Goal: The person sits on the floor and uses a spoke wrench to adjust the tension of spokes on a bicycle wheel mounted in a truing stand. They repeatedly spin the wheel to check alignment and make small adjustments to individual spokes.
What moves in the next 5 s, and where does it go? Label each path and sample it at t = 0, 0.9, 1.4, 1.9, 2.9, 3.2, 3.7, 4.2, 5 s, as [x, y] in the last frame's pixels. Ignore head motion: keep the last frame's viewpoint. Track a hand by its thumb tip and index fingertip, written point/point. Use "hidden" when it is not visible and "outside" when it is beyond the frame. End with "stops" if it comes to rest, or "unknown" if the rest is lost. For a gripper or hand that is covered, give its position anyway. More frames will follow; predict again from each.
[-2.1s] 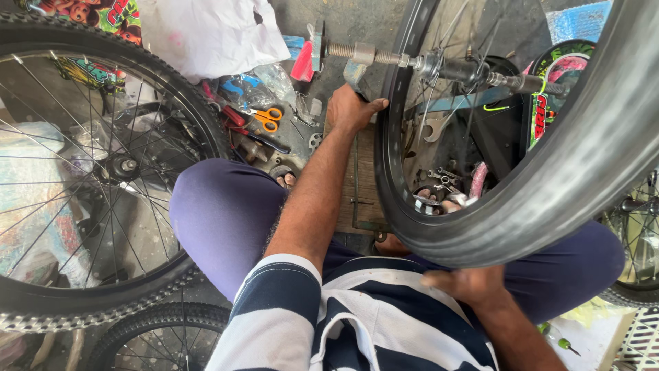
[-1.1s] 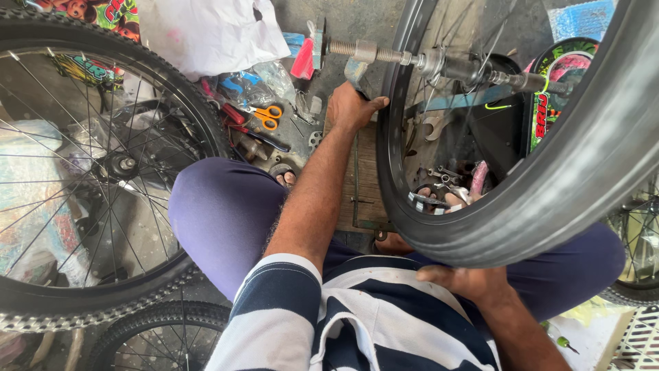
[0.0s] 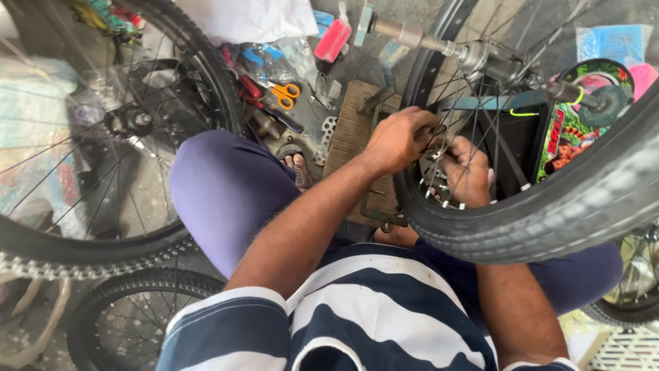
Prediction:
black bicycle wheel with knobby tire: [502, 68] [503, 55] [502, 58] [497, 56] [502, 57] stops
round silver spoke wrench: [437, 150] hidden hidden hidden [429, 159] [429, 164] [436, 171] [445, 185] [440, 176]
left hand: [427, 135]/[430, 119] [441, 169]/[440, 147] [458, 184]/[455, 179] [451, 169]/[435, 152] [446, 127]/[434, 118] [435, 152]/[440, 136] [432, 164]/[447, 146] [440, 165]/[433, 134] [447, 185]/[447, 163]
right hand: [432, 152]/[432, 140] [407, 215]/[412, 201] [431, 242]/[442, 218] [442, 177]/[450, 172] [431, 160]/[436, 151] [434, 164]/[440, 155] [444, 199]/[433, 182] [454, 174]/[451, 159] [447, 227]/[447, 208]

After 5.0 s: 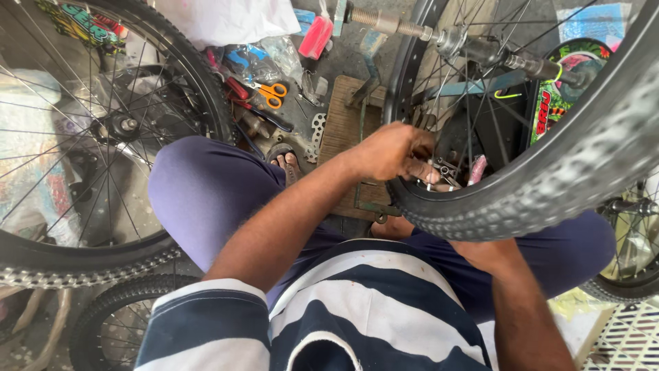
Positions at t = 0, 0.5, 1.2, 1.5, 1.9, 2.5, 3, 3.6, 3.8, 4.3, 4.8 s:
round silver spoke wrench: [429, 170] [426, 165] [418, 151] [415, 153] [414, 156] [417, 156] [423, 169] [418, 157] [416, 153] [411, 143] hidden
left hand: [435, 179]/[435, 157] [430, 165]/[414, 141] [431, 128]/[418, 105] [432, 131]/[417, 109] [434, 132]/[417, 110] [435, 135]/[420, 111] [446, 140]/[425, 119] [437, 137]/[420, 116] [439, 140]/[420, 119] [383, 98]/[364, 85] [396, 92]/[374, 80]
right hand: [439, 221]/[438, 202] [433, 173]/[434, 155] [421, 152]/[422, 143] [422, 156]/[423, 144] [414, 159]/[420, 152] [426, 152]/[425, 143] [417, 148]/[425, 147] [404, 145]/[418, 145] [403, 154]/[425, 150] [414, 159]/[409, 139] [500, 163]/[497, 150]

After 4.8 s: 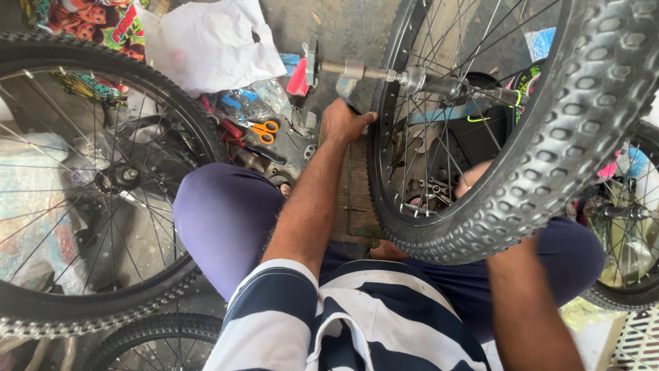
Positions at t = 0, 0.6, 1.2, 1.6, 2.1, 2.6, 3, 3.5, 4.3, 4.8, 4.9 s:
right hand: [471, 177]/[468, 165] [410, 234]/[409, 215] [428, 171]/[428, 155] [407, 176]/[406, 160] [406, 222]/[402, 204] [411, 244]/[408, 227] [388, 245]/[386, 223] [385, 247]/[389, 215] [391, 252]/[391, 231] [393, 254]/[389, 234] [397, 252]/[393, 236]

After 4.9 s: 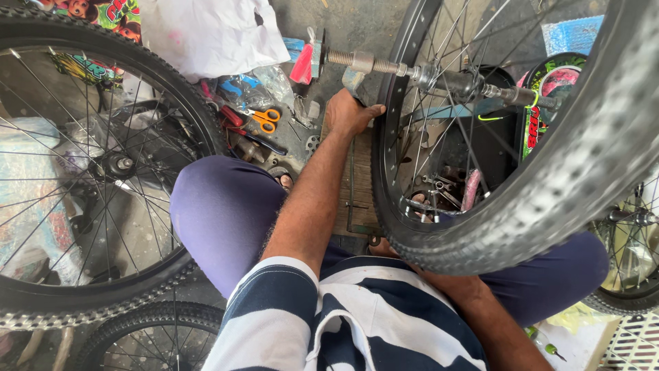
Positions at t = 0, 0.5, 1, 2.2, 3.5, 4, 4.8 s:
black bicycle wheel with knobby tire: [457, 82] [457, 79] [464, 79] stops
round silver spoke wrench: hidden hidden [415, 186] hidden [427, 175] [412, 178] [404, 174]
left hand: [384, 111]/[363, 97] [384, 114]/[356, 100] [435, 171]/[437, 154] [426, 196]/[424, 166] [413, 156]/[410, 155] [414, 167]/[410, 160] [420, 134]/[408, 125]
right hand: [401, 255]/[398, 238] [434, 205]/[431, 193] [417, 186]/[415, 173] [404, 249]/[413, 223] [428, 182]/[426, 168] [414, 180]/[413, 168] [413, 174]/[407, 165]

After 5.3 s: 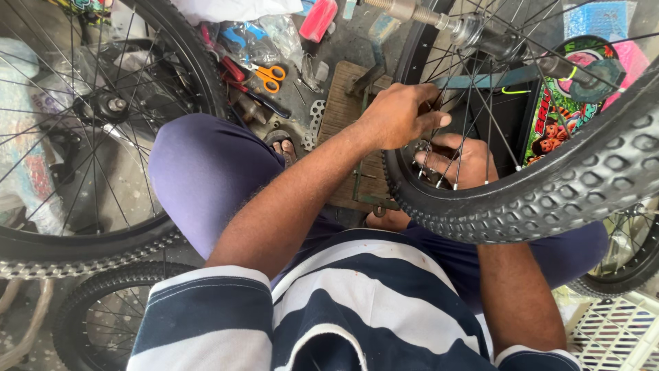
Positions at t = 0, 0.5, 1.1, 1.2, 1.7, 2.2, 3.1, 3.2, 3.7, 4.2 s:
round silver spoke wrench: [421, 150] [419, 154] [422, 153] [419, 153] [421, 159] [425, 152] [435, 172] [433, 167] [425, 142] [418, 140]
left hand: [447, 119]/[434, 104] [447, 120]/[431, 110] [447, 121]/[432, 108] [444, 121]/[430, 111] [437, 95]/[445, 96] [442, 129]/[445, 122] [435, 156]/[433, 118] [430, 154]/[434, 119] [433, 127]/[432, 96] [435, 124]/[432, 91]
right hand: [418, 157]/[422, 151] [418, 159]/[420, 139] [420, 155]/[417, 148] [420, 158]/[427, 154] [426, 164]/[425, 147] [421, 154]/[422, 140] [439, 154]/[430, 146] [435, 157]/[430, 143] [428, 133]/[426, 124] [408, 138]/[415, 129]

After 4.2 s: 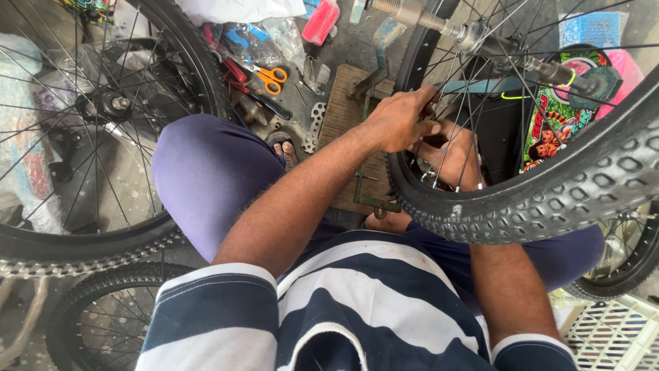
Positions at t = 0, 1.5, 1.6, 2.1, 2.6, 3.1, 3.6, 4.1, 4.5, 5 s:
black bicycle wheel with knobby tire: [494, 48] [496, 53] [492, 52] [496, 50] [496, 49] [490, 55] [498, 59] [488, 59] stops
round silver spoke wrench: [420, 144] [435, 133] [430, 123] [422, 139] [416, 144] [459, 144] hidden hidden hidden hidden
left hand: [438, 129]/[436, 95] [416, 113]/[430, 97] [418, 113]/[430, 107] [435, 105]/[441, 97] [422, 94]/[426, 89] [400, 89]/[383, 69] [404, 89]/[386, 69] stops
right hand: [411, 142]/[418, 133] [440, 131]/[441, 118] [435, 127]/[435, 112] [413, 148]/[420, 140] [419, 149]/[416, 134] [477, 126]/[470, 116] [443, 253]/[452, 206] [434, 200]/[439, 173] [451, 172]/[452, 142] [432, 197]/[439, 166]

